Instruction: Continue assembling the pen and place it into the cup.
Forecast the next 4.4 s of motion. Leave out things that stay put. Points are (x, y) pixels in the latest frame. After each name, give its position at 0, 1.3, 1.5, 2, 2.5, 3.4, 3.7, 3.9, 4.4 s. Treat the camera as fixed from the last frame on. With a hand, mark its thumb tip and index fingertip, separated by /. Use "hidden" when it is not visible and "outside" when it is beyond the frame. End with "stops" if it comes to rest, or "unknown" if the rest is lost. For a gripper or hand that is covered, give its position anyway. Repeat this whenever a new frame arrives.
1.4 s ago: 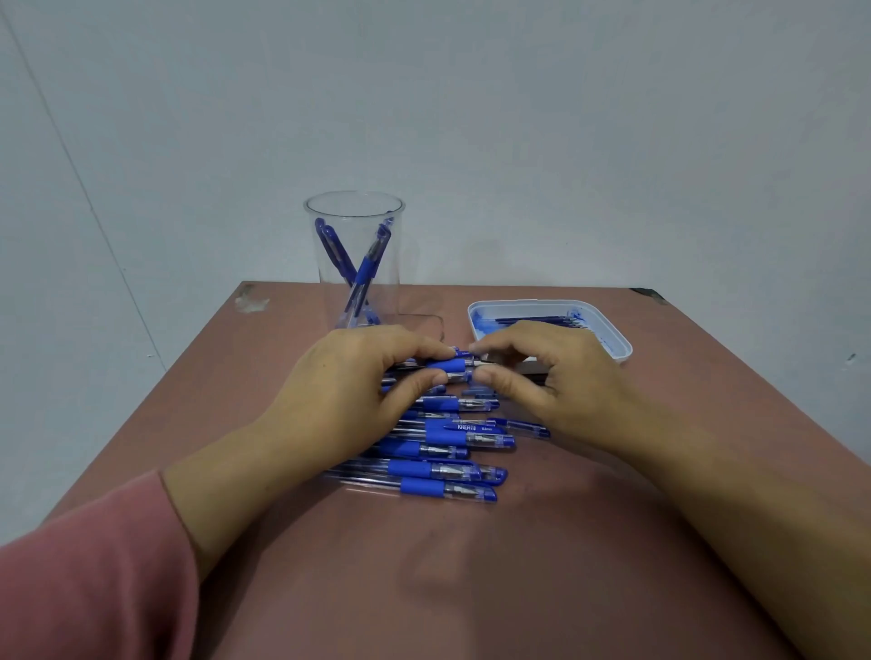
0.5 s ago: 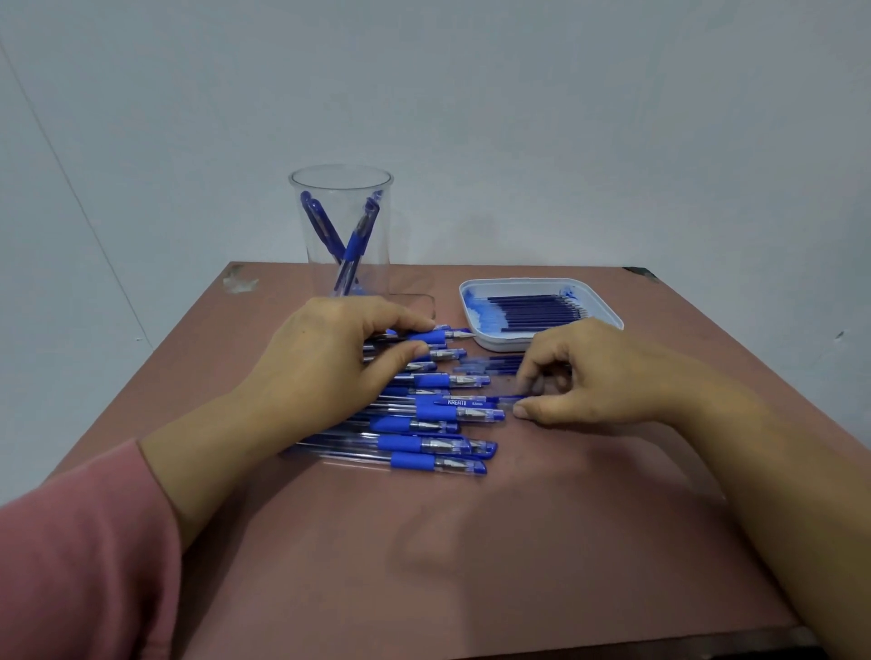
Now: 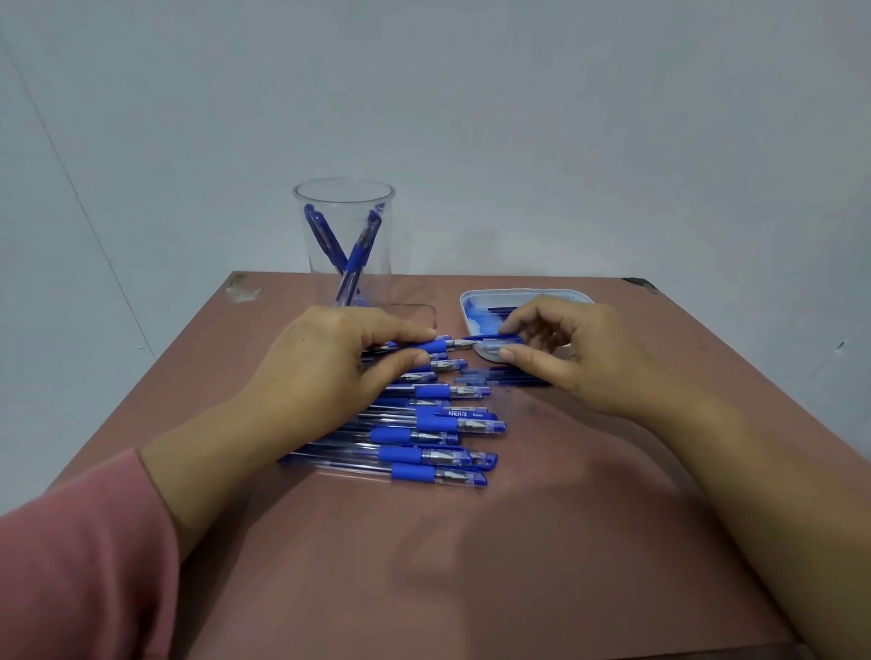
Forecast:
blue gel pen: (397, 348) (412, 356) (452, 336) (437, 188) (378, 192) (354, 261) stops
clear pen cap with blue clip: (495, 342) (475, 349) (515, 324) (509, 185) (419, 157) hidden hidden hidden hidden
blue gel pen: hidden hidden hidden (379, 345) (379, 345) (379, 345) (377, 346) (377, 346) (426, 329)
clear pen cap with blue clip: hidden hidden hidden (432, 340) (432, 340) (432, 340) (429, 341) (429, 340) (493, 320)
left hand: (427, 351)/(439, 325) (439, 367)/(445, 332) (424, 407)/(391, 321) (418, 431)/(389, 353) (418, 429)/(387, 353) (419, 429)/(388, 352) (419, 428)/(387, 353) (418, 427)/(385, 351) (454, 348)/(450, 304)
right hand: (500, 352)/(502, 338) (471, 357)/(470, 341) (514, 330)/(513, 316) (515, 195)/(513, 178) (418, 168)/(403, 123) (446, 360)/(440, 349) (429, 363)/(431, 357) (427, 359)/(432, 352) (489, 317)/(478, 315)

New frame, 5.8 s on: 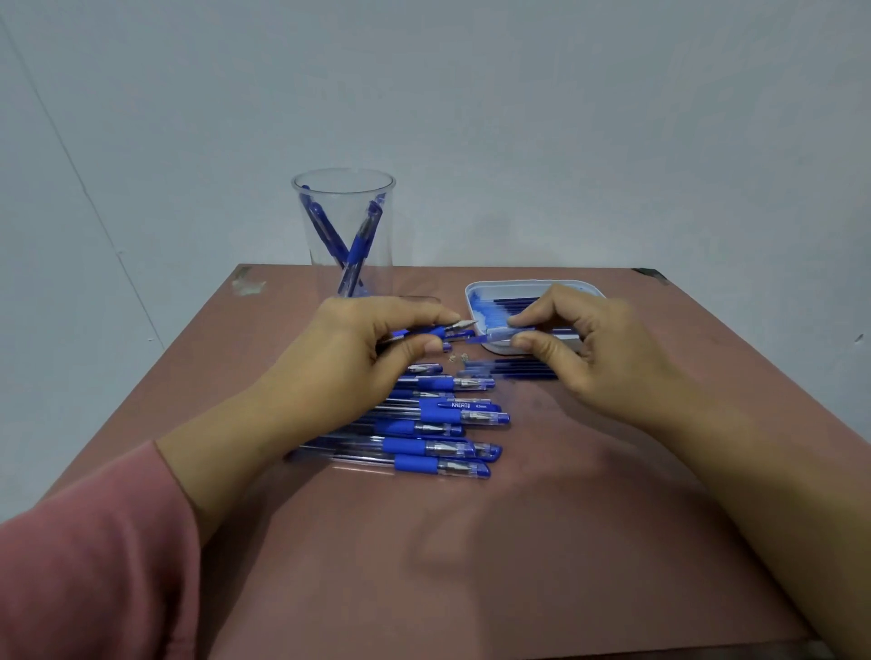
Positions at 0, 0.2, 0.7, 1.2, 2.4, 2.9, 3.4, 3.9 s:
blue gel pen: (395, 336) (388, 337) (394, 349) (406, 354) (403, 346) (401, 344) (393, 336) (394, 342)
clear pen cap with blue clip: (504, 333) (510, 356) (514, 400) stops
silver pen tip cone: (461, 325) (447, 329) (461, 343) (472, 349) (478, 343) (483, 342) (513, 329) (514, 385)
left hand: (434, 341)/(456, 312) (426, 346)/(441, 314) (434, 358)/(450, 326) (459, 360)/(474, 330) (445, 350)/(455, 322) (446, 349)/(457, 322) (435, 339)/(443, 315) (440, 349)/(452, 323)
right hand: (517, 334)/(513, 327) (517, 360)/(521, 350) (522, 396)/(516, 383) (473, 346)/(470, 342) (476, 350)/(474, 337) (477, 348)/(478, 327) (507, 334)/(503, 326) (515, 378)/(492, 379)

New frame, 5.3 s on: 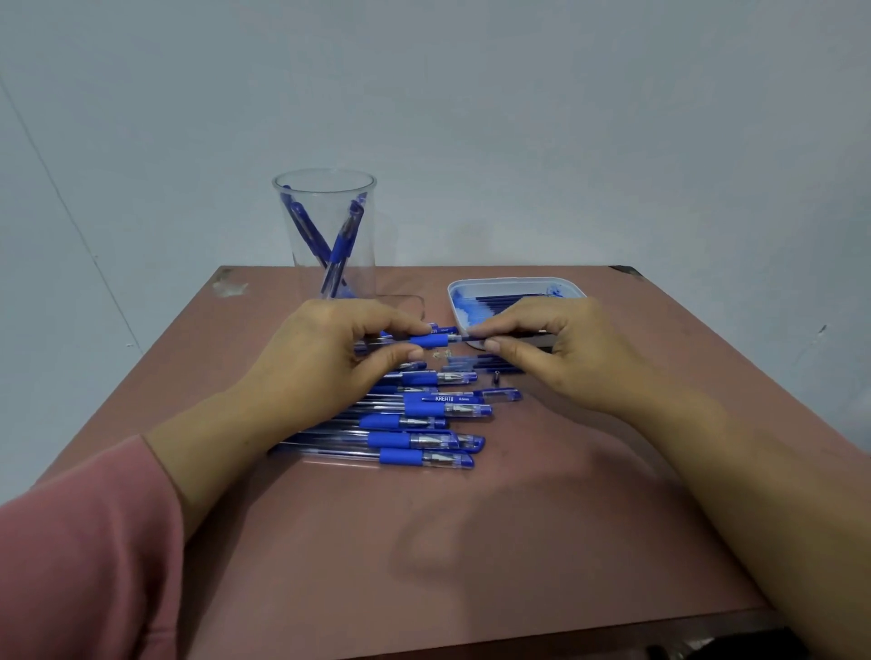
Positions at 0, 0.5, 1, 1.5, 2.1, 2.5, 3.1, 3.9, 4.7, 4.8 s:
blue gel pen: (381, 342) (371, 329) (370, 327) (370, 326) (370, 326) (366, 325) (364, 323) (375, 339) stops
blue ink refill: (470, 337) (504, 351) (511, 355) (511, 355) (511, 355) (511, 355) hidden hidden hidden hidden
blue ink refill: hidden hidden hidden hidden (507, 303) (517, 291) (495, 327) (470, 335) (456, 329) (456, 330)
left hand: (425, 348)/(435, 323) (408, 335)/(414, 308) (409, 336)/(417, 306) (408, 334)/(416, 308) (409, 335)/(417, 309) (406, 331)/(415, 304) (404, 330)/(413, 302) (417, 344)/(429, 322) stops
right hand: (486, 340)/(466, 326) (523, 345)/(506, 342) (537, 325)/(523, 314) (517, 323)/(503, 309) (516, 304)/(513, 306) (513, 306)/(498, 293) (506, 335)/(497, 324) (468, 348)/(451, 323) (492, 343)/(471, 332) (496, 367)/(476, 357)

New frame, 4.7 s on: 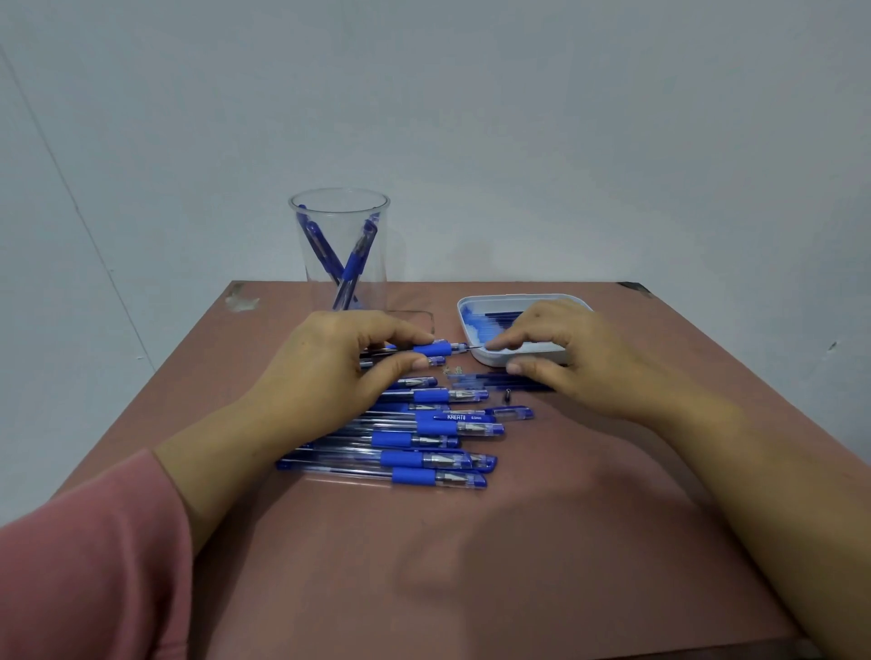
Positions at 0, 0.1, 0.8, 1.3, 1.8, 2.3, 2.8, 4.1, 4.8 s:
silver pen tip cone: (506, 397) (506, 397) (497, 398) (497, 396) (499, 362) (490, 351) (493, 346) (469, 355) (473, 353)
right hand: (503, 361)/(483, 350) (507, 385)/(487, 374) (497, 388)/(479, 379) (494, 393)/(480, 390) (501, 367)/(493, 361) (496, 355)/(474, 341) (494, 354)/(483, 338) (470, 359)/(471, 344) (471, 362)/(467, 342)

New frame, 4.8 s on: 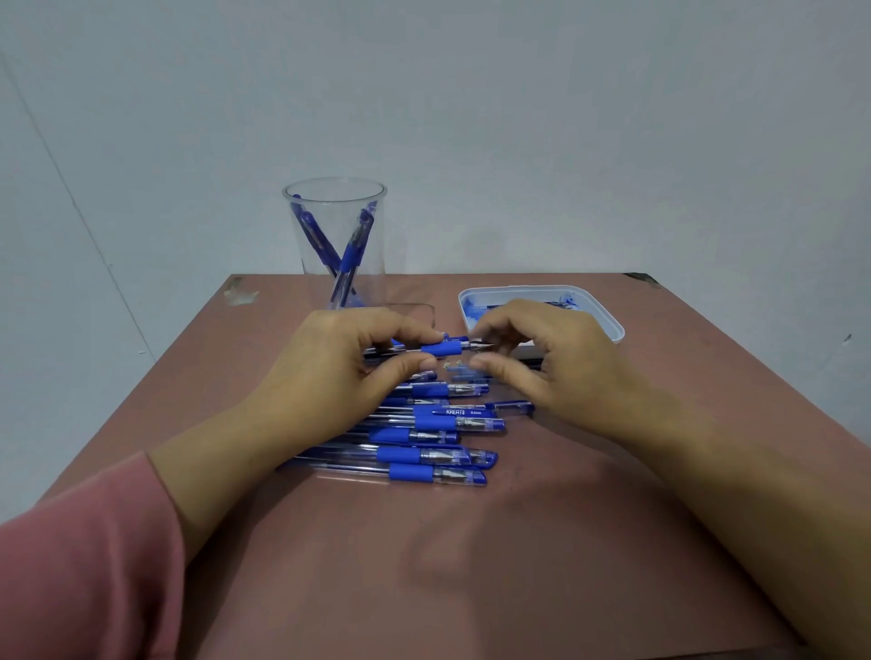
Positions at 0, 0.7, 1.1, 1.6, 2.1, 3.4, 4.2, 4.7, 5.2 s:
blue gel pen: (393, 351) (387, 347) (390, 349) (406, 353) (421, 342) (325, 242) stops
clear pen cap with blue clip: (512, 407) (507, 406) (507, 335) (478, 346) (486, 331) hidden hidden hidden hidden
blue gel pen: hidden hidden hidden hidden (387, 349) (387, 349) (382, 342) (424, 325) (414, 338)
clear pen cap with blue clip: hidden hidden hidden hidden hidden (444, 339) (446, 331) (501, 330) (483, 325)
left hand: (437, 357)/(446, 332) (428, 354)/(437, 326) (430, 355)/(441, 329) (438, 360)/(445, 335) (434, 366)/(422, 307) (401, 450)/(383, 357) (404, 451)/(381, 350) (448, 330)/(438, 311) (449, 348)/(448, 321)
right hand: (470, 355)/(467, 335) (509, 413)/(506, 399) (519, 347)/(518, 334) (488, 351)/(475, 333) (486, 336)/(481, 321) (418, 258)/(406, 251) (435, 328)/(433, 326) (492, 334)/(490, 326) (472, 338)/(474, 313)

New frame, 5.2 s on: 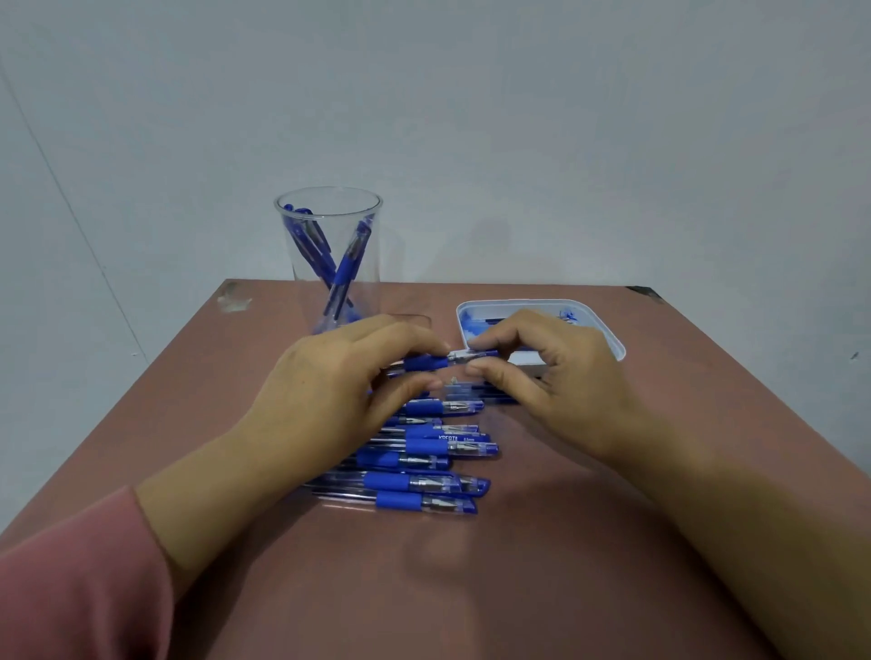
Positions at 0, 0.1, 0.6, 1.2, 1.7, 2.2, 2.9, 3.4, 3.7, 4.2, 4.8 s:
blue gel pen: (403, 366) (399, 367) (393, 373) (378, 379) stops
clear pen cap with blue clip: (475, 355) (468, 359) (467, 369) (498, 418) (498, 429) stops
silver pen tip cone: hidden hidden hidden (451, 374) (457, 372) (456, 375) (454, 373) (451, 373) (474, 371) (501, 406) hidden
left hand: (441, 373)/(441, 342) (440, 376)/(441, 345) (432, 375)/(452, 355) (421, 385)/(442, 349) (432, 389)/(444, 351) (432, 389)/(446, 357) (425, 383)/(439, 352) (435, 386)/(441, 352) (423, 381)/(436, 351) (422, 388)/(436, 357) (427, 390)/(441, 361)
right hand: (465, 363)/(468, 336) (462, 363)/(464, 338) (467, 361)/(464, 358) (500, 425)/(501, 409) (476, 370)/(464, 354) (451, 381)/(453, 367) (447, 388)/(451, 363) (455, 364)/(442, 368) (468, 377)/(464, 368) (508, 396)/(482, 401) (456, 379)/(441, 364)

